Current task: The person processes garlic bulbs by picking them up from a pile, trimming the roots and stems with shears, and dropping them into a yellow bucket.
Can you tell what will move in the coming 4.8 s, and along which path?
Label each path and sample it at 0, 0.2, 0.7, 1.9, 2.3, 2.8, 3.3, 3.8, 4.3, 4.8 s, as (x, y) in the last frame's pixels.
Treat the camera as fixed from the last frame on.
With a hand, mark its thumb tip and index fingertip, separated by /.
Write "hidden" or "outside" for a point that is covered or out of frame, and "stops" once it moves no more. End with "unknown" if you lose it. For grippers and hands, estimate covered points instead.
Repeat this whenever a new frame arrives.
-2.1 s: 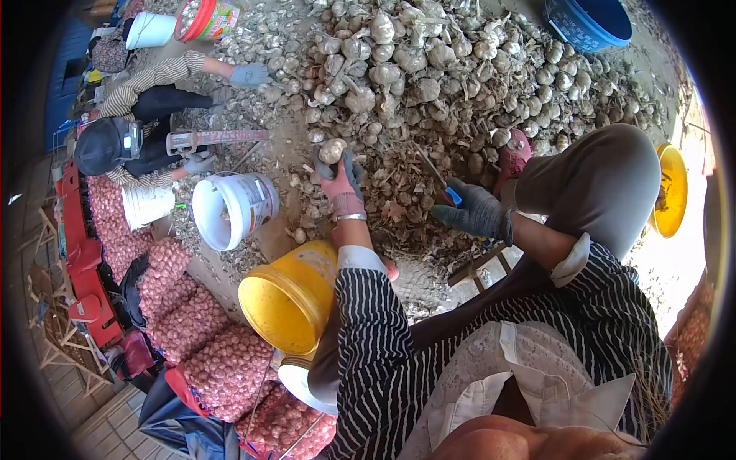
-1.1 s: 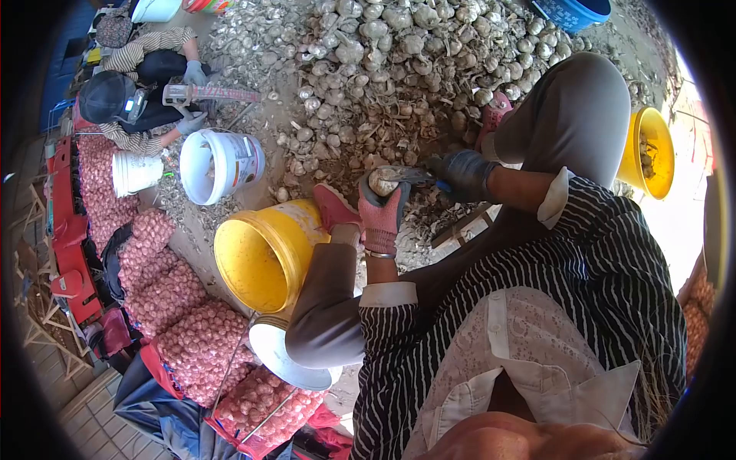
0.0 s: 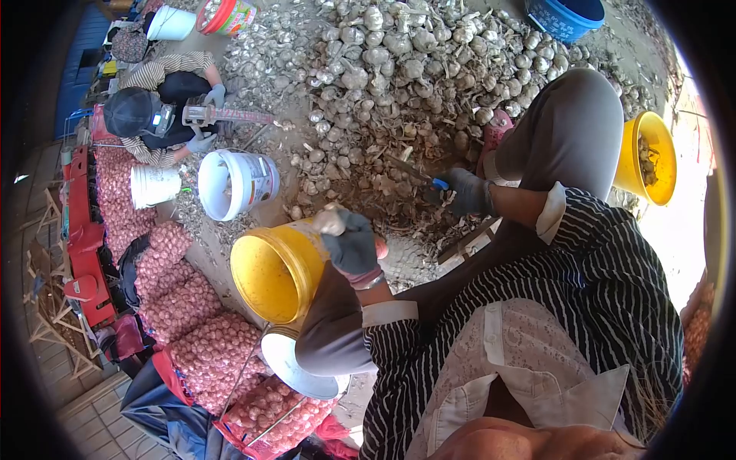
shears with red and blue handles: (430, 181) (429, 154) (428, 142) (416, 186) (405, 203) (414, 204) (424, 191) (417, 171) (419, 174) (414, 181)
garlic bulb: (329, 222) (255, 283) hidden hidden hidden hidden hidden hidden hidden hidden
garlic bulb: hidden hidden (353, 77) (350, 205) (366, 206) (374, 206) (330, 227) hidden hidden hidden
garlic bulb: hidden hidden hidden hidden hidden hidden hidden hidden (345, 164) (375, 172)
left hand: (319, 242)/(322, 215) (290, 244)/(297, 212) (367, 75)/(336, 76) (357, 210)/(347, 200) (387, 205)/(353, 199) (392, 207)/(360, 201) (339, 234)/(328, 221) (351, 173)/(341, 169) (345, 162)/(345, 159) (372, 180)/(381, 167)
right hand: (439, 211)/(433, 197) (416, 154)/(413, 173) (412, 143)/(416, 161) (415, 198)/(418, 180) (418, 213)/(416, 184) (429, 211)/(423, 197) (426, 202)/(428, 190) (405, 185)/(417, 190) (411, 186)/(418, 174) (418, 199)/(423, 177)

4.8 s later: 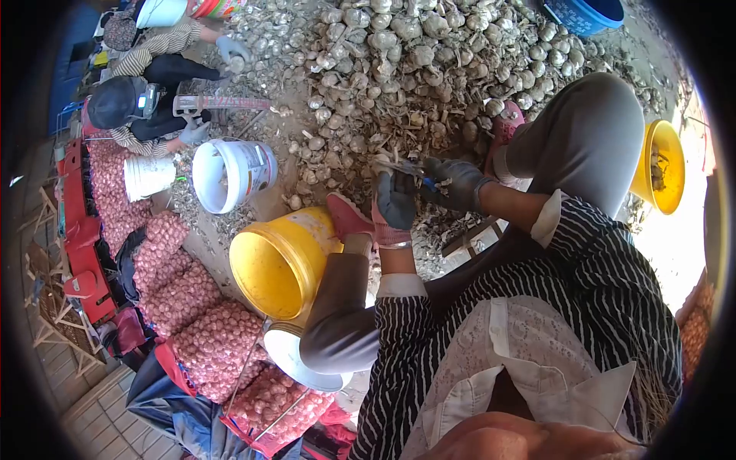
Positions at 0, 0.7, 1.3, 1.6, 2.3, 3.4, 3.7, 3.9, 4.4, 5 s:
shears with red and blue handles: (423, 177) (447, 147) (439, 151) (437, 150) (422, 187) (426, 180) (429, 148) (433, 157) (431, 161) (423, 185)
garlic bulb: (382, 167) (271, 285) hidden hidden hidden hidden hidden hidden hidden hidden
garlic bulb: hidden hidden hidden (386, 136) (366, 198) (374, 201) (272, 278) hidden hidden hidden
garlic bulb: hidden hidden hidden hidden hidden hidden hidden hidden (351, 150) (374, 179)
left hand: (379, 176)/(388, 161) (294, 248)/(298, 224) (403, 150)/(385, 141) (396, 136)/(391, 136) (352, 199)/(363, 190) (378, 204)/(368, 195) (317, 234)/(321, 218) (353, 167)/(348, 162) (348, 154)/(354, 150) (399, 196)/(393, 183)
right hand: (427, 196)/(433, 173) (439, 126)/(429, 156) (424, 156)/(431, 171) (421, 165)/(429, 171) (427, 206)/(423, 179) (422, 203)/(423, 189) (420, 143)/(418, 161) (418, 157)/(422, 172) (424, 168)/(422, 172) (422, 198)/(415, 182)

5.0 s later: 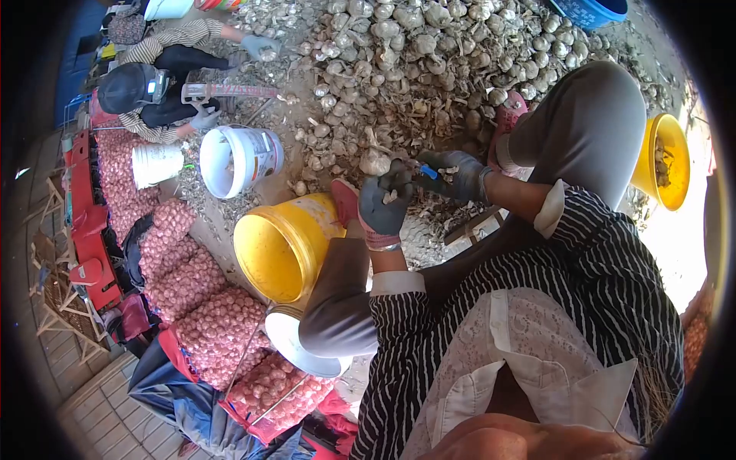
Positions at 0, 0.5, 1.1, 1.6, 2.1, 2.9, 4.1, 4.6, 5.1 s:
shears with red and blue handles: (423, 169) (427, 182) (424, 145) (425, 151) (410, 147) (447, 175) (425, 154) (430, 166) (418, 156)
garlic bulb: (374, 162) (382, 188) hidden hidden hidden hidden hidden hidden hidden
garlic bulb: hidden hidden hidden hidden (366, 155) (412, 190) (276, 267) hidden hidden
garlic bulb: hidden hidden hidden hidden hidden hidden hidden (327, 159) (345, 151)
left hand: (398, 178)/(393, 166) (378, 194)/(384, 194) (347, 163)/(337, 158) (342, 154)/(326, 140) (375, 163)/(362, 153) (414, 197)/(401, 178) (315, 203)/(321, 191) (326, 150)/(332, 155) (349, 152)/(348, 148)
right hand: (422, 181)/(416, 166) (440, 194)/(429, 174) (414, 150)/(416, 162) (414, 165)/(421, 170) (425, 162)/(424, 127) (454, 185)/(451, 173) (413, 170)/(420, 172) (434, 159)/(427, 172) (420, 173)/(428, 152)

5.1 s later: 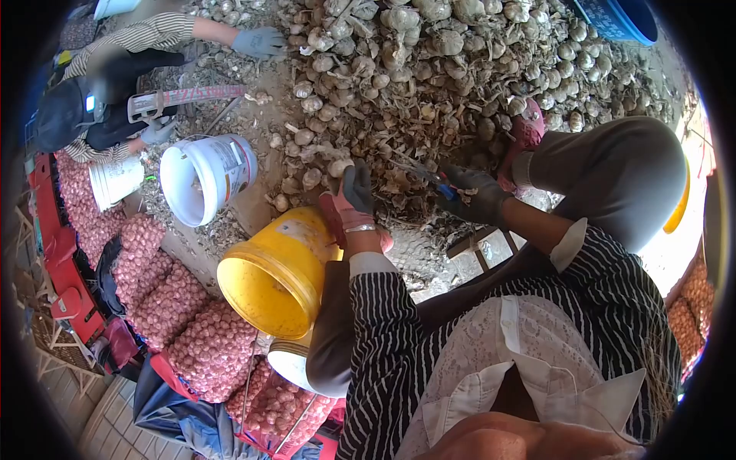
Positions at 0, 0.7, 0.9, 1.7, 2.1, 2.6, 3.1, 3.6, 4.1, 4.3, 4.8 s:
shears with red and blue handles: (437, 183) (449, 213) (455, 230) (441, 217) (441, 232) (463, 207) (455, 219) (439, 189) (445, 189) (446, 194) (430, 196)
garlic bulb: (339, 168) (409, 225) (418, 242) (385, 219) (399, 225) (427, 230) (415, 227) (285, 311) hidden hidden hidden
garlic bulb: (312, 178) (312, 178) (312, 178) (312, 178) (312, 178) (312, 178) (312, 178) (312, 178) (309, 171) (308, 172) (357, 186)
left hand: (346, 169)/(343, 163) (380, 223)/(425, 202) (390, 237)/(434, 221) (398, 220)/(374, 211) (424, 219)/(389, 217) (443, 237)/(411, 215) (426, 236)/(405, 212) (333, 261)/(320, 245) (321, 177)/(301, 167) (314, 178)/(293, 175) (375, 197)/(374, 189)
right hand: (442, 205)/(447, 177) (453, 228)/(442, 206) (463, 250)/(449, 232) (456, 227)/(452, 193) (456, 250)/(454, 223) (472, 216)/(466, 200) (475, 229)/(466, 208) (444, 205)/(436, 200) (442, 207)/(441, 184) (444, 212)/(441, 194) (451, 210)/(439, 169)

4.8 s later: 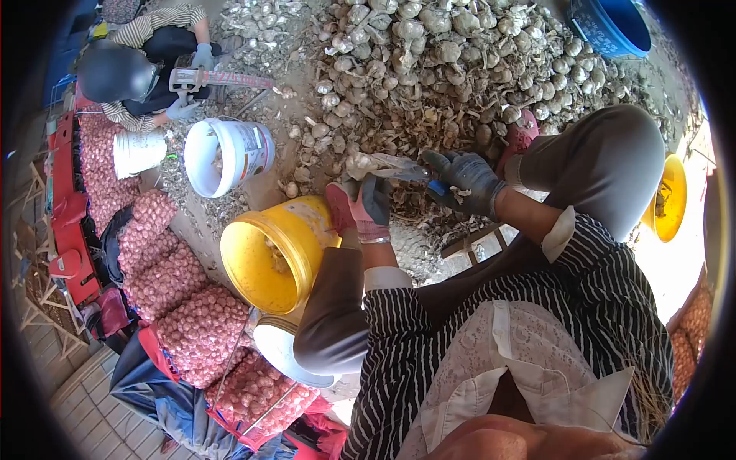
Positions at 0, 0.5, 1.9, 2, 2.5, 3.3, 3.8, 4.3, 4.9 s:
shears with red and blue handles: (421, 175) (441, 199) (452, 191) (445, 204) (454, 172) (449, 165) (437, 172) (442, 181) (442, 196)
garlic bulb: (359, 166) (401, 200) (378, 205) (392, 203) (301, 274) hidden hidden hidden hidden
garlic bulb: hidden hidden hidden hidden hidden hidden (368, 144) (389, 189) (401, 203)
left hand: (374, 177)/(374, 171) (414, 211)/(404, 187) (367, 210)/(368, 198) (382, 208)/(388, 194) (308, 274)/(308, 247) (341, 95)/(350, 99) (367, 158)/(376, 146) (382, 194)/(392, 188) (407, 211)/(393, 193)
right hand: (439, 189)/(430, 152) (459, 210)/(450, 174) (448, 210)/(450, 192) (449, 220)/(451, 198) (445, 180)/(442, 191) (433, 174)/(437, 182) (435, 187)/(437, 179) (438, 204)/(436, 188) (465, 202)/(446, 171)

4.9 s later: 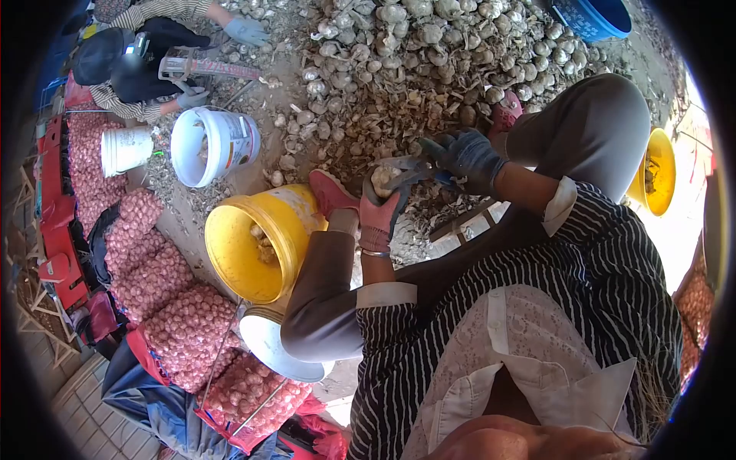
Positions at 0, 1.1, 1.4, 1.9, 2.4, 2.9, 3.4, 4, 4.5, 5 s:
shears with red and blue handles: (428, 168) (431, 132) (422, 129) (416, 160) (419, 172) (425, 177) (434, 176) (468, 152) (463, 133) (427, 149)
garlic bulb: hidden hidden (350, 107) (372, 154) (363, 176) (386, 184) (395, 184) (238, 269) hidden hidden
left hand: (392, 187)/(377, 169) (335, 69)/(343, 79) (349, 108)/(341, 106) (381, 154)/(393, 140) (381, 188)/(351, 165) (400, 191)/(385, 175) (400, 196)/(392, 179) (291, 230)/(291, 211) (417, 156)/(407, 142) (382, 143)/(374, 135)
right hand: (452, 174)/(430, 142) (421, 142)/(424, 146) (421, 148)/(428, 128) (417, 177)/(411, 152) (435, 181)/(424, 145) (442, 182)/(429, 157) (459, 181)/(442, 166) (455, 123)/(451, 139) (451, 129)/(443, 139) (438, 168)/(433, 140)

